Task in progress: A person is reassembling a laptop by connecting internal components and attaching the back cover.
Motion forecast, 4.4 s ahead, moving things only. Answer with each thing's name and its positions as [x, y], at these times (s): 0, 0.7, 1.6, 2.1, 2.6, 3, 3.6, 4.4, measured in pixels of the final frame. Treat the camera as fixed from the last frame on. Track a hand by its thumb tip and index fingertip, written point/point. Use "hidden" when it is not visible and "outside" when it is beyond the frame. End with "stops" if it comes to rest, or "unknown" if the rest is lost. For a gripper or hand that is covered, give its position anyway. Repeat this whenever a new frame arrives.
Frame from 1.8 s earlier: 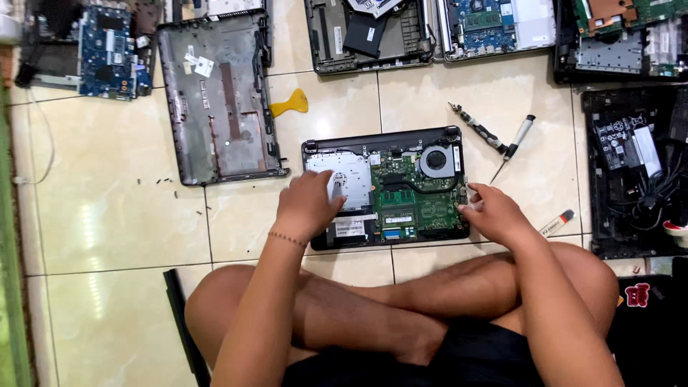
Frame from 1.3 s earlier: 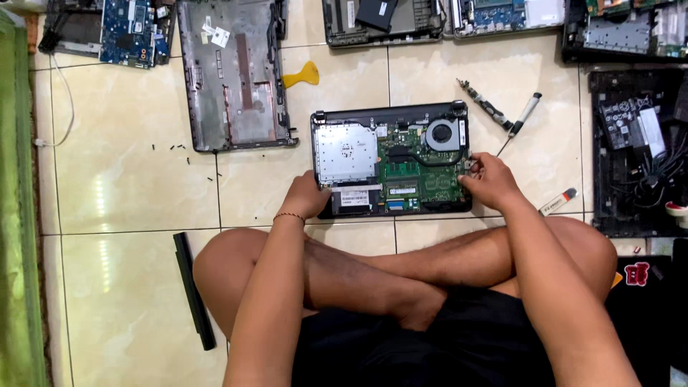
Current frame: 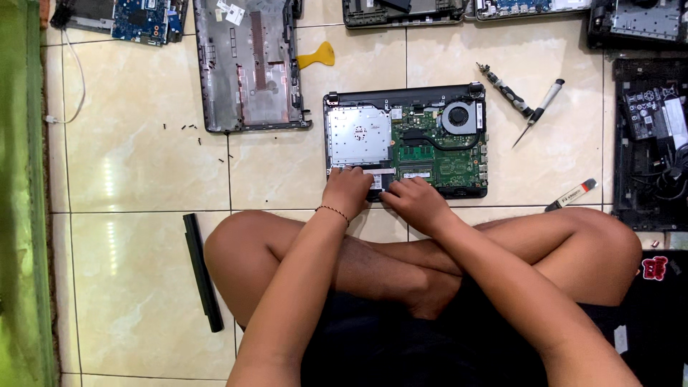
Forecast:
left hand: [365, 201]/[367, 184] [356, 197]/[361, 187] [376, 197]/[366, 181] [375, 197]/[373, 180] [386, 193]/[384, 183] [391, 191]/[387, 186] [386, 196]/[386, 181] [388, 196]/[386, 183]
right hand: [389, 203]/[384, 196] [373, 200]/[383, 198] [387, 199]/[392, 205] [391, 194]/[402, 197] [400, 197]/[402, 197] [399, 200]/[404, 204] [406, 215]/[399, 199] [402, 216]/[393, 197]

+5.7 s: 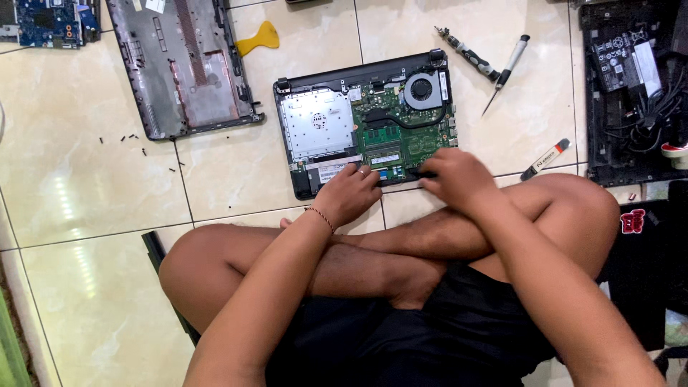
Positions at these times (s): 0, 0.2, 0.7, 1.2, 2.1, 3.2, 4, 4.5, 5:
left hand: [371, 192]/[371, 193] [371, 191]/[372, 190] [381, 190]/[378, 188] [378, 191]/[378, 187] [383, 189]/[384, 183] [383, 188]/[382, 184] [390, 187]/[389, 183] [383, 190]/[395, 180] [388, 189]/[395, 181]
right hand: [422, 179]/[423, 174] [403, 186]/[406, 180] [396, 182]/[406, 178] [399, 182]/[403, 177] [398, 181]/[407, 178] [403, 179]/[410, 176] [402, 180]/[410, 174] [418, 176]/[420, 169] [409, 176]/[419, 170]

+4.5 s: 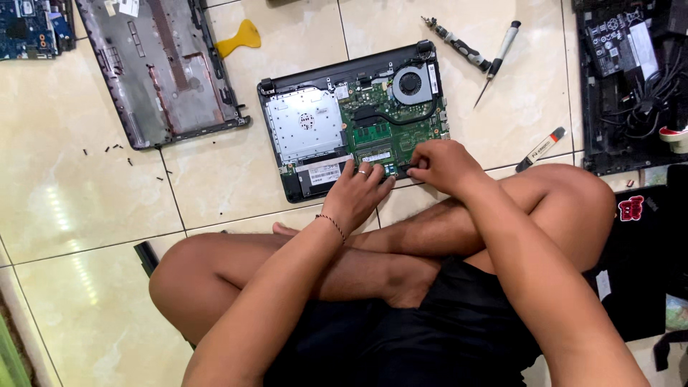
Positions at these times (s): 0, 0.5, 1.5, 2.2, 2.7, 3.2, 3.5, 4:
taped black and white screwdriver: [457, 44] [457, 44] [457, 44] [457, 44] [457, 44] [457, 44] [449, 51] [491, 59]
left hand: [378, 189]/[390, 179] [382, 188]/[389, 180] [377, 193]/[393, 178] [365, 179]/[379, 146] [188, 210]/[179, 194] [222, 226]/[210, 207] [200, 214]/[195, 204] [209, 155]/[210, 161]
right hand: [413, 173]/[415, 166] [404, 173]/[414, 167] [455, 143]/[459, 134] [473, 138]/[484, 115] [511, 148]/[522, 137] [486, 83]/[493, 55] [464, 72]/[474, 59] [524, 83]/[518, 71]

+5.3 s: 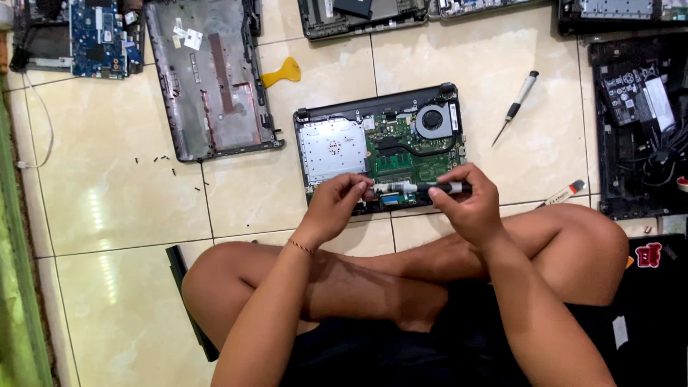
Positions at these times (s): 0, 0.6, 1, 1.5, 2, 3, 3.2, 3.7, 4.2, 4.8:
taped black and white screwdriver: [421, 187] [423, 187] [490, 182] [468, 193] [462, 191] [447, 188] stops
left hand: [362, 185]/[372, 184] [363, 187]/[373, 186] [395, 218]/[395, 199] [432, 234]/[429, 226] [436, 231]/[434, 228] [438, 231]/[437, 222] [436, 232]/[437, 221] [436, 234]/[435, 224] stops
right hand: [433, 189]/[443, 180] [435, 187]/[446, 177] [497, 186]/[512, 176] [470, 196]/[475, 188] [462, 194]/[467, 189] [445, 189]/[465, 183] [440, 191]/[459, 180] [446, 196]/[459, 184] [449, 200]/[457, 188] [445, 194]/[454, 188]

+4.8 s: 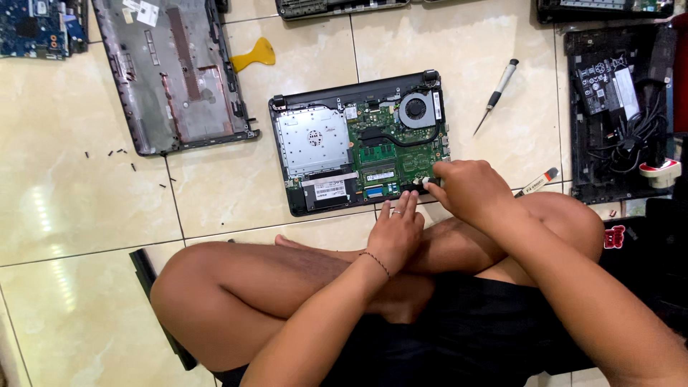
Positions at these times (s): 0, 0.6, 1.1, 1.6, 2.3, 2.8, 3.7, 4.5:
taped black and white screwdriver: [433, 182] [512, 118] [487, 135] [482, 137] [475, 145] [495, 161] stops
left hand: [418, 229]/[416, 217] [364, 211]/[373, 188] [373, 211]/[384, 185] [377, 208]/[386, 184] [303, 189]/[305, 183] [318, 182]/[296, 187] [304, 184]/[281, 181] [296, 182]/[282, 181]
right hand: [431, 186]/[440, 179] [523, 128]/[523, 116] [495, 146]/[493, 140] [490, 148]/[490, 141] [486, 155]/[484, 147] [403, 193]/[412, 172] [423, 168]/[433, 147] [440, 158]/[450, 139]

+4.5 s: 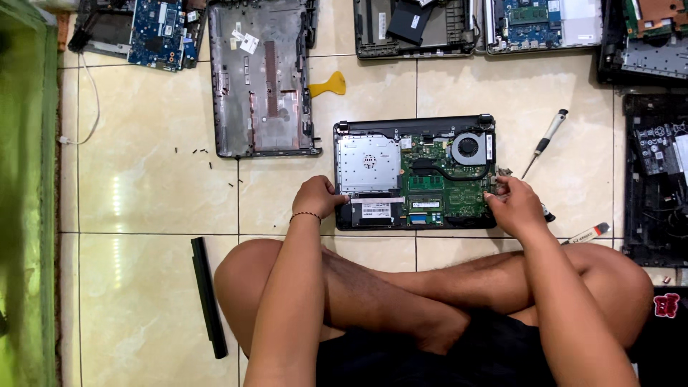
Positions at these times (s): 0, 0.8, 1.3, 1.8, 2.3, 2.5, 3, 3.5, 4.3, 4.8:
black laptop back cover: [263, 77] [263, 77] [263, 77] [258, 75] [249, 82] [239, 79] [285, 25] [530, 214] [427, 165] [418, 178]
left hand: [347, 201]/[334, 198] [342, 186]/[325, 184] [285, 152]/[288, 159] [271, 143]/[269, 151] [269, 141]/[255, 143] [261, 144]/[245, 142] [271, 151]/[252, 141] [360, 194]/[363, 185] [323, 174]/[346, 164] [342, 189]/[331, 175]
right hand: [486, 198]/[498, 181] [491, 197]/[496, 181] [491, 193]/[493, 168] [493, 191]/[491, 160] [489, 192]/[492, 160] [490, 192]/[494, 160] [516, 168]/[521, 144] [647, 200]/[594, 161] [511, 165]/[512, 160] [485, 183]/[501, 174]

